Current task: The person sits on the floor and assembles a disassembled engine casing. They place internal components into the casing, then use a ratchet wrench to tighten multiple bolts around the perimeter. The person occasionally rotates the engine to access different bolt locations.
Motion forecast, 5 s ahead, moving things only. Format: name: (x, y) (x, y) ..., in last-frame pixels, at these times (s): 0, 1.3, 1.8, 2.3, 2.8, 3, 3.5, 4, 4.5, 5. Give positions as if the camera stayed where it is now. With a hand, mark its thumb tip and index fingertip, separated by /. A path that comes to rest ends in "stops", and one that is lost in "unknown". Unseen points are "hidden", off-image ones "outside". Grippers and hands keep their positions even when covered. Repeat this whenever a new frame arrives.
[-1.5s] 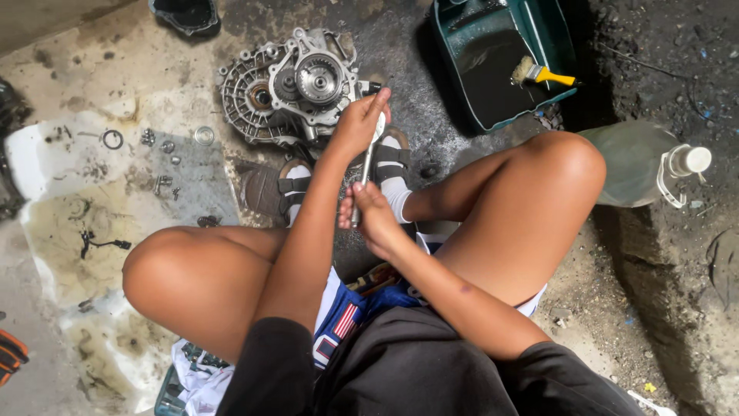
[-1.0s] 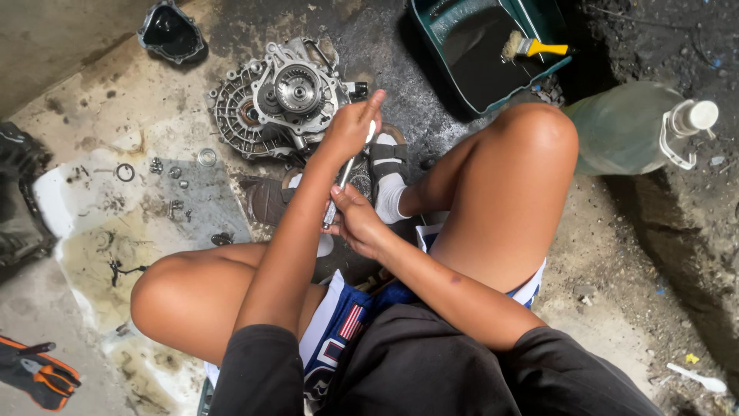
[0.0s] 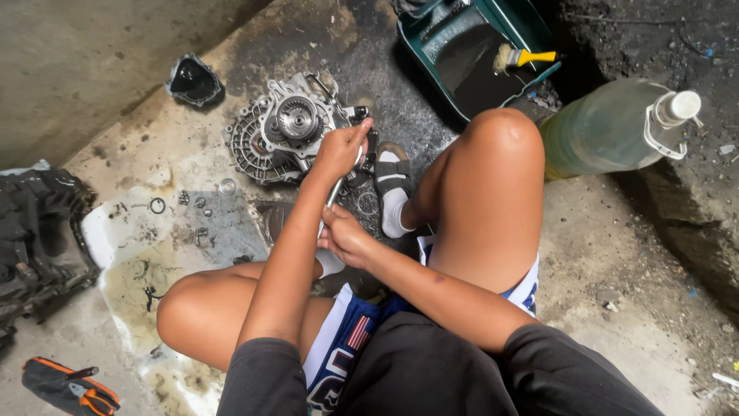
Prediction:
silver ratchet wrench: (336, 191) (374, 174) (391, 174) (400, 171) (398, 174) (380, 176) (392, 201) (388, 172) (385, 141) (380, 162)
left hand: (369, 122)/(360, 155) (367, 116)/(370, 141) (364, 114)/(374, 134) (362, 114)/(381, 132) (371, 114)/(383, 126) (394, 113)/(392, 136) (395, 158)/(394, 176) (386, 173)/(388, 176) (376, 177)/(372, 175) (348, 133)/(378, 144)
right hand: (319, 205)/(307, 207) (377, 189)/(389, 189) (388, 186)/(402, 189) (403, 185)/(417, 187) (392, 186)/(407, 196) (366, 189)/(371, 205) (408, 198)/(404, 235) (411, 226)/(414, 257) (384, 34)/(395, 29) (369, 174)/(383, 159)

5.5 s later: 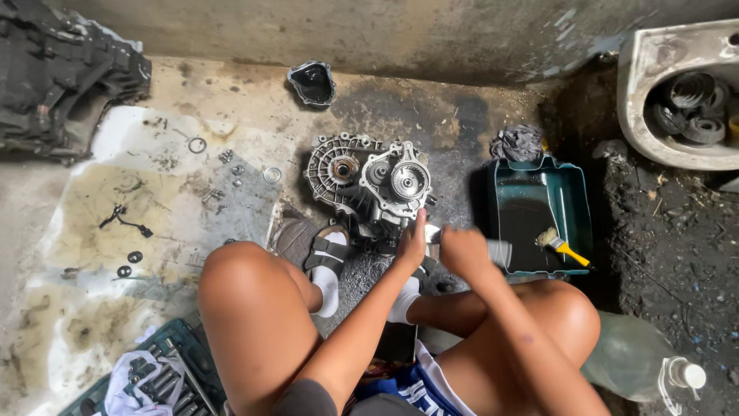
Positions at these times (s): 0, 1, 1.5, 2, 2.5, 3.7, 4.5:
silver ratchet wrench: (462, 243) (458, 229) (462, 211) (463, 261) (452, 270) (517, 233) (436, 244)
left hand: (425, 209)/(426, 213) (408, 217)/(419, 219) (425, 217)/(426, 217) (421, 205)/(428, 213) (426, 211)/(437, 225) (377, 193)/(360, 185) (426, 237)/(399, 233)
right hand: (449, 241)/(451, 235) (443, 242)/(442, 230) (446, 238)/(440, 224) (441, 256)/(444, 251) (435, 258)/(435, 245) (460, 214)/(472, 201) (443, 183)/(437, 205)

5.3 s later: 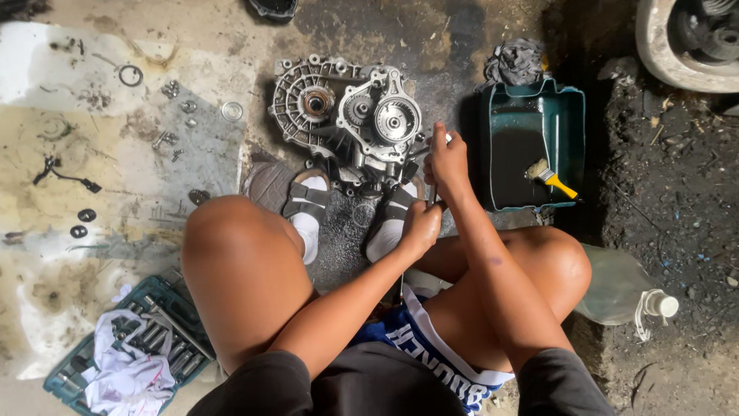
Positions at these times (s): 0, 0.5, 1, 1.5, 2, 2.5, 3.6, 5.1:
silver ratchet wrench: (438, 185) (438, 191) (445, 191) (486, 169) (474, 125) (467, 125) (446, 90) (423, 198)
left hand: (441, 204)/(435, 221) (439, 213)/(439, 226) (451, 212)/(455, 228) (494, 155)/(519, 174) (496, 90)/(529, 94) (495, 93)/(500, 121) (370, 114)/(367, 97) (414, 118)/(409, 106)
right hand: (437, 121)/(432, 139) (437, 127)/(438, 136) (433, 131)/(442, 136) (429, 133)/(442, 140) (458, 135)/(467, 128) (493, 143)/(483, 134) (424, 88)/(427, 93) (442, 133)/(429, 156)

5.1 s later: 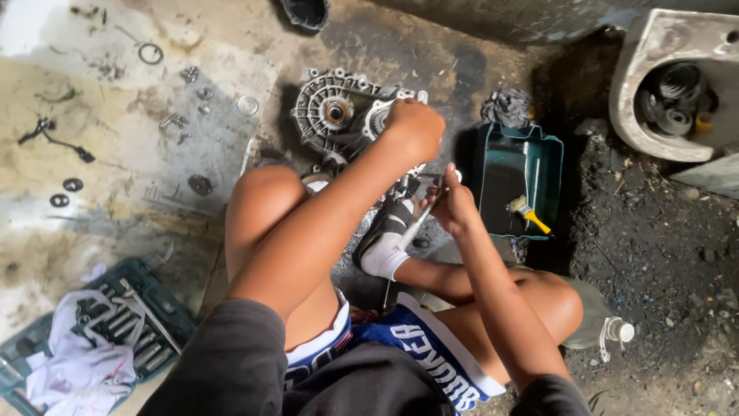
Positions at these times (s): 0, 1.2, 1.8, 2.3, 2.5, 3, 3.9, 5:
silver ratchet wrench: (425, 214) (478, 181) (470, 181) (450, 204) (447, 200) (492, 161) (489, 192) (490, 181)
left hand: (428, 141)/(423, 130) (405, 147)/(403, 135) (399, 141)/(395, 130) (402, 137)/(399, 124) (406, 134)/(402, 125) (402, 139)/(399, 124) (410, 126)/(407, 111) (415, 133)/(416, 124)
right hand: (450, 158)/(435, 177) (442, 146)/(452, 155) (441, 143)/(461, 166) (477, 161)/(466, 170) (485, 150)/(460, 168) (453, 151)/(463, 163) (463, 141)/(469, 173) (460, 180)/(455, 165)

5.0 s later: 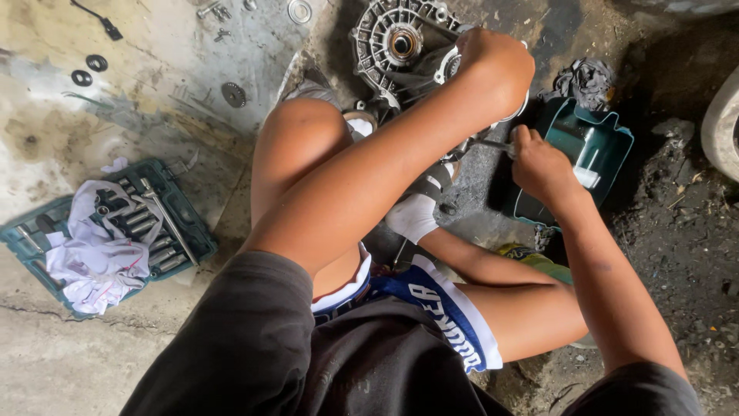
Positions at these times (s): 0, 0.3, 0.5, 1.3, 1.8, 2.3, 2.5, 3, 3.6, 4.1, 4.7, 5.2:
silver ratchet wrench: (554, 165) (560, 150) (550, 118) (544, 144) (557, 137) (544, 136) (530, 146) (560, 166) (513, 126) (574, 121) (590, 88) (563, 74)
left hand: (493, 91)/(496, 80) (499, 114)/(504, 104) (491, 141)/(491, 139) (480, 152)/(476, 149) (488, 153)/(489, 146) (475, 155)/(473, 156) (465, 154)/(461, 154) (518, 123)/(524, 116) (495, 111)/(503, 95) (391, 9)/outside (408, 4)/outside (394, 23)/(397, 15)
right hand: (520, 155)/(520, 138) (526, 149)/(518, 130) (519, 159)/(507, 151) (512, 163)/(516, 138) (520, 154)/(515, 134) (516, 160)/(503, 145) (500, 156)/(503, 141) (541, 133)/(555, 129) (503, 131)/(514, 109) (534, 142)/(519, 106) (575, 76)/(590, 75) (543, 46)/(567, 49)

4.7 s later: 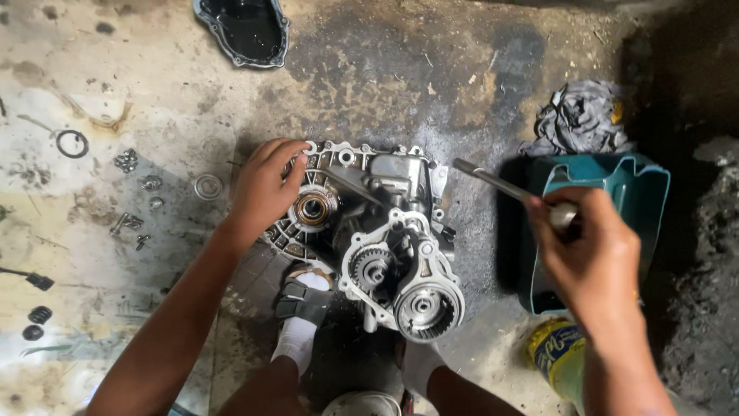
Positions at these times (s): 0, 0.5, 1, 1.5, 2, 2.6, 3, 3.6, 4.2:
silver ratchet wrench: (561, 220) (518, 200) (492, 254) (495, 253) (534, 190) (570, 170) (472, 105) (432, 122) (443, 127)
left hand: (302, 160)/(304, 147) (298, 180)/(299, 169) (542, 195)/(537, 166) (545, 177)/(511, 179) (519, 189)/(507, 199) (538, 166)/(529, 169) (472, 223)/(443, 239) (391, 155)/(390, 160) (277, 141)/(277, 154)
right hand: (533, 205)/(555, 200) (478, 170)/(513, 163) (458, 197)/(457, 179) (470, 214)/(472, 214) (560, 148)/(570, 166) (542, 200)/(523, 189) (482, 161)/(483, 143) (453, 175)/(473, 170) (475, 171)/(465, 140)

